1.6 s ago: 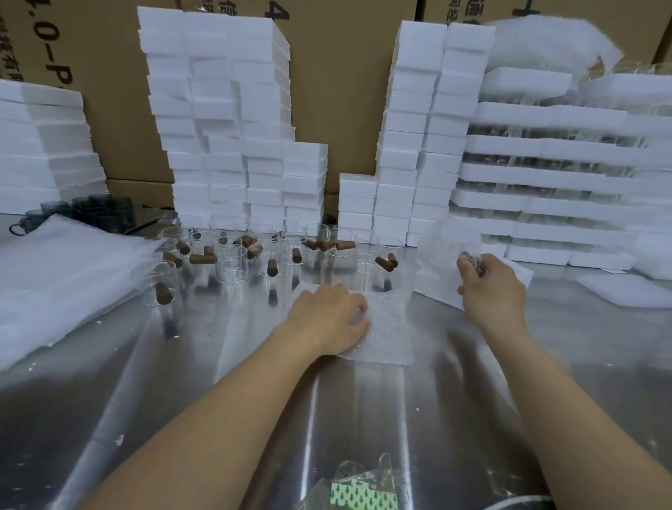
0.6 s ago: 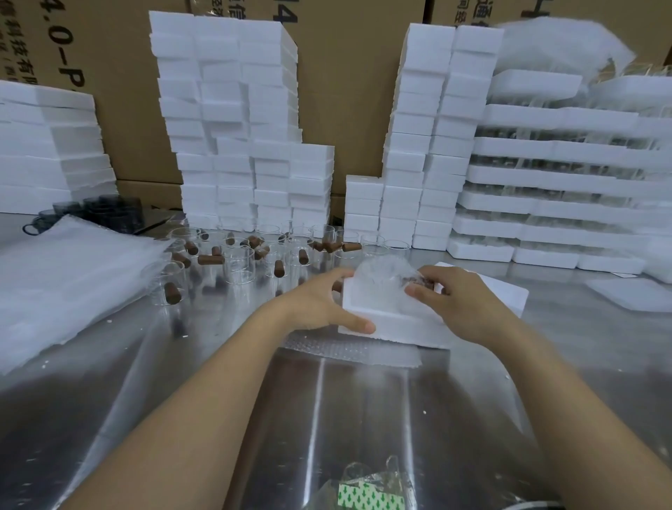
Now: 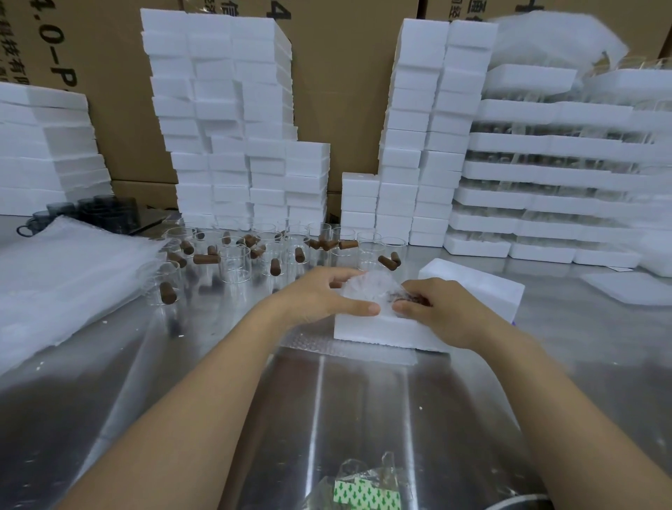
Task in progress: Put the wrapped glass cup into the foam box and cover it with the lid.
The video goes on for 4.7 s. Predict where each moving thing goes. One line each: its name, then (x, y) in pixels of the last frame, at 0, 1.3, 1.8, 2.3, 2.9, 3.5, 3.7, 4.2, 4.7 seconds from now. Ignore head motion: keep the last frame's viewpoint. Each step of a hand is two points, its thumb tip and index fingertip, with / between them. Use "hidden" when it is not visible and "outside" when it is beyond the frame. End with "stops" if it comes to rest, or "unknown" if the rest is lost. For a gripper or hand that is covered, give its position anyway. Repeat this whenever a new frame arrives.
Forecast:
bubble-wrapped glass cup: (378, 291) (368, 297) (389, 299) (389, 299) (389, 299) (389, 299) (389, 299) (389, 299) hidden
white foam lid: (478, 286) (478, 286) (460, 281) (471, 238) (391, 219) (396, 204) (403, 246) (399, 268) (402, 283)
left hand: (381, 310)/(373, 274) (352, 295)/(356, 293) (348, 274)/(353, 276) (340, 261)/(346, 246) (372, 265)/(356, 220) (343, 210)/(360, 250) (346, 213)/(358, 243) (348, 236)/(349, 256) (351, 253)/(350, 270)
right hand: (398, 301)/(418, 312) (370, 286)/(373, 292) (462, 279)/(462, 267) (487, 260)/(485, 245) (429, 251)/(435, 203) (436, 227)/(446, 211) (484, 205)/(453, 210) (446, 240)/(445, 258) (446, 257)/(458, 287)

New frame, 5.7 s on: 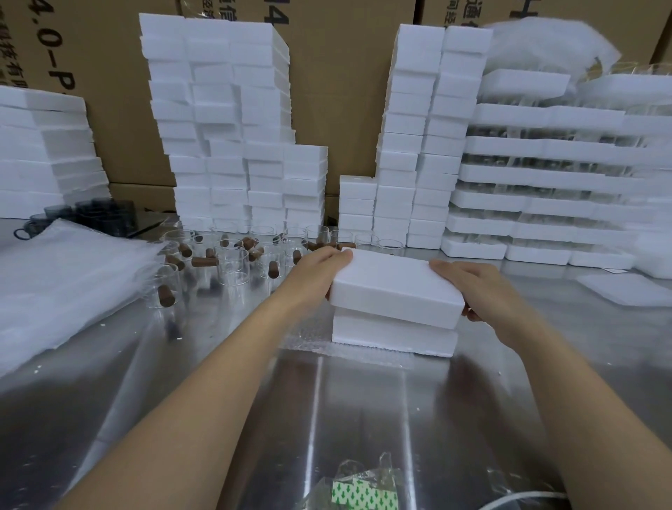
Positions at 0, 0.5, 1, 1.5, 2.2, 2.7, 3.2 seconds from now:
white foam box base: (395, 334) (395, 334) (394, 335) (394, 334) (401, 308) (379, 289) (372, 324)
white foam lid: (397, 287) (398, 289) (399, 295) (398, 295) (411, 274) (387, 262) (364, 272)
left hand: (346, 249)/(352, 263) (351, 255)/(358, 268) (351, 258)/(355, 282) (353, 265)/(347, 286) (366, 244)/(362, 264) (337, 226)/(341, 246) (345, 233)/(350, 252)
right hand: (433, 259)/(446, 291) (434, 260)/(438, 289) (428, 271)/(439, 292) (430, 270)/(446, 294) (445, 254)/(448, 290) (427, 254)/(414, 267) (393, 255)/(381, 262)

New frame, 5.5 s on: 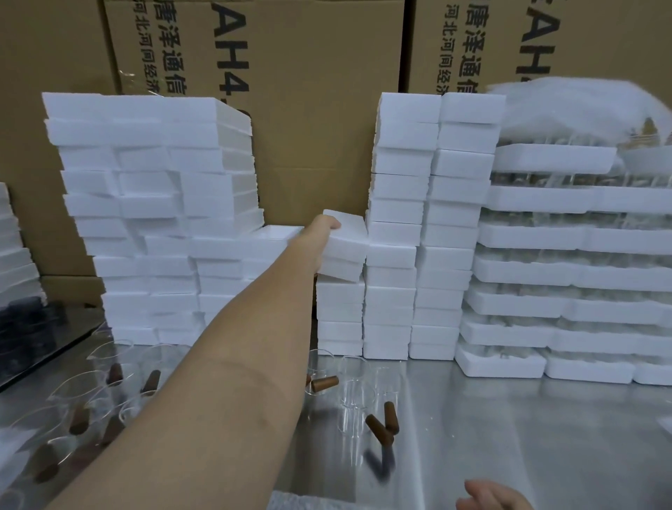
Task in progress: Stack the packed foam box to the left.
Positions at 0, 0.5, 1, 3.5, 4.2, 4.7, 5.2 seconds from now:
pair of white foam box halves: (269, 248) (269, 248) (269, 248) hidden hidden outside outside

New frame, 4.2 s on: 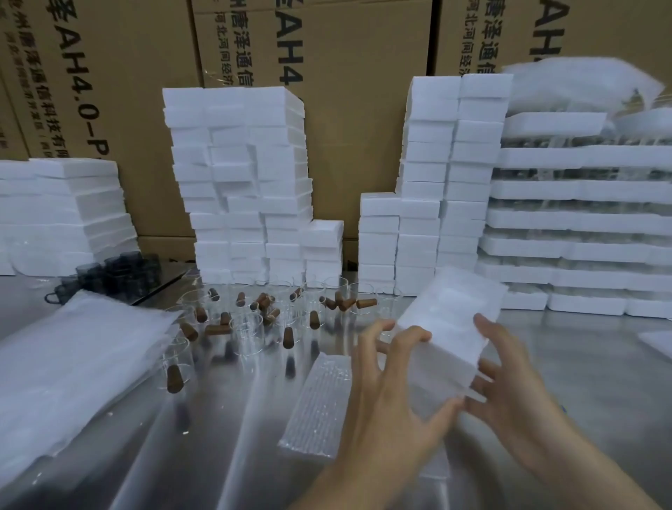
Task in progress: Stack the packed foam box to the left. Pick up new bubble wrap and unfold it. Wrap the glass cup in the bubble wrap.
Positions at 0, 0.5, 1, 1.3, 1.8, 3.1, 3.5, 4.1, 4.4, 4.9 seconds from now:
pair of white foam box halves: (441, 336) (481, 360) (484, 381) stops
glass cup with wooden handle: (311, 314) (311, 314) (311, 314) (311, 314) (311, 314) (311, 320) (339, 327) (409, 345) (416, 329) (431, 327)
right hand: (471, 319)/(462, 322) (518, 342)/(522, 358) (508, 323)/(515, 306) (437, 383)/(445, 365) (471, 381)/(468, 360) (477, 378)/(472, 360) (468, 379)/(466, 360) (430, 366)/(428, 384) (416, 368)/(407, 361) (423, 361)/(418, 367)

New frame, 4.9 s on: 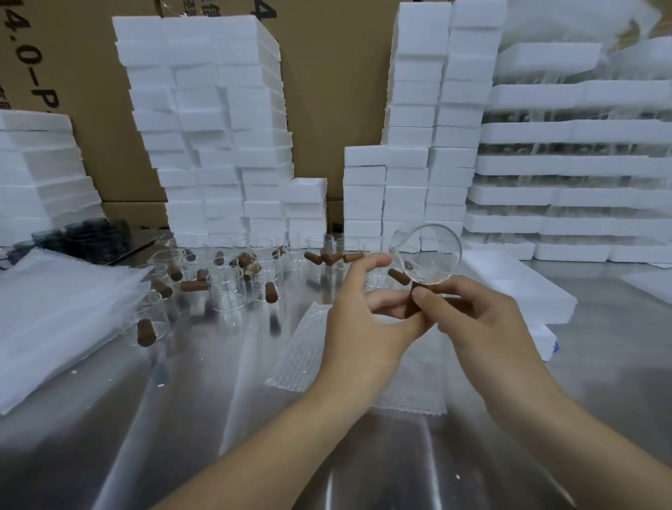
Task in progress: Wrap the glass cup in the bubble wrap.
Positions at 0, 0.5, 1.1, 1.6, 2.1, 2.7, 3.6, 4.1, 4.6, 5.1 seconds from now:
glass cup with wooden handle: (427, 253) (408, 234) (388, 233) (402, 245) (401, 242) (398, 266) (420, 281) (411, 261) (401, 272) (397, 282)
left hand: (438, 303)/(394, 255) (404, 271)/(377, 204) (403, 263)/(364, 213) (423, 274)/(379, 220) (419, 265)/(376, 214) (427, 293)/(387, 225) (405, 303)/(384, 224) (409, 290)/(385, 239) (411, 287)/(385, 233) (400, 296)/(389, 252)
right hand: (419, 291)/(413, 297) (442, 267)/(428, 257) (438, 268)/(448, 236) (469, 244)/(434, 259) (465, 242)/(431, 274) (454, 254)/(436, 247) (414, 306)/(434, 255) (424, 294)/(442, 236) (414, 297)/(428, 252) (430, 292)/(414, 313)

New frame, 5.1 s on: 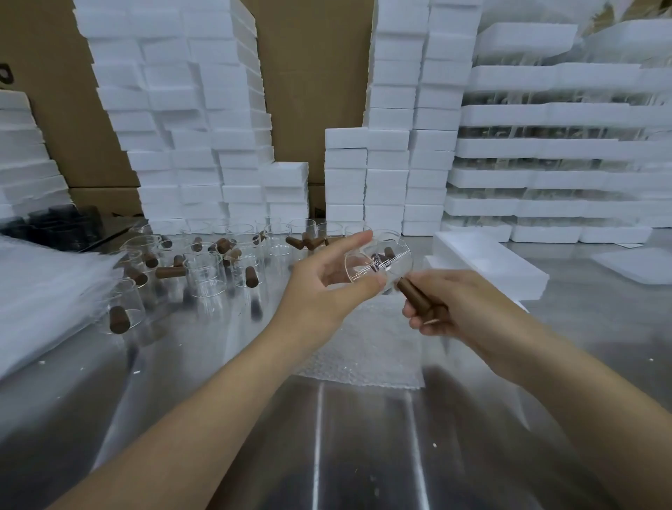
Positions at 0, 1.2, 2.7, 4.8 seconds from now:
glass cup with wooden handle: (378, 262) (430, 244) (400, 261) hidden
clear bubble wrap sheet: (363, 342) (314, 340) (351, 320) (429, 292)
left hand: (380, 275)/(369, 231) (378, 328)/(358, 338) (347, 262)/(353, 279) (380, 281)/(370, 249)
right hand: (410, 271)/(395, 292) (444, 260)/(431, 274) (429, 268)/(419, 297) unknown

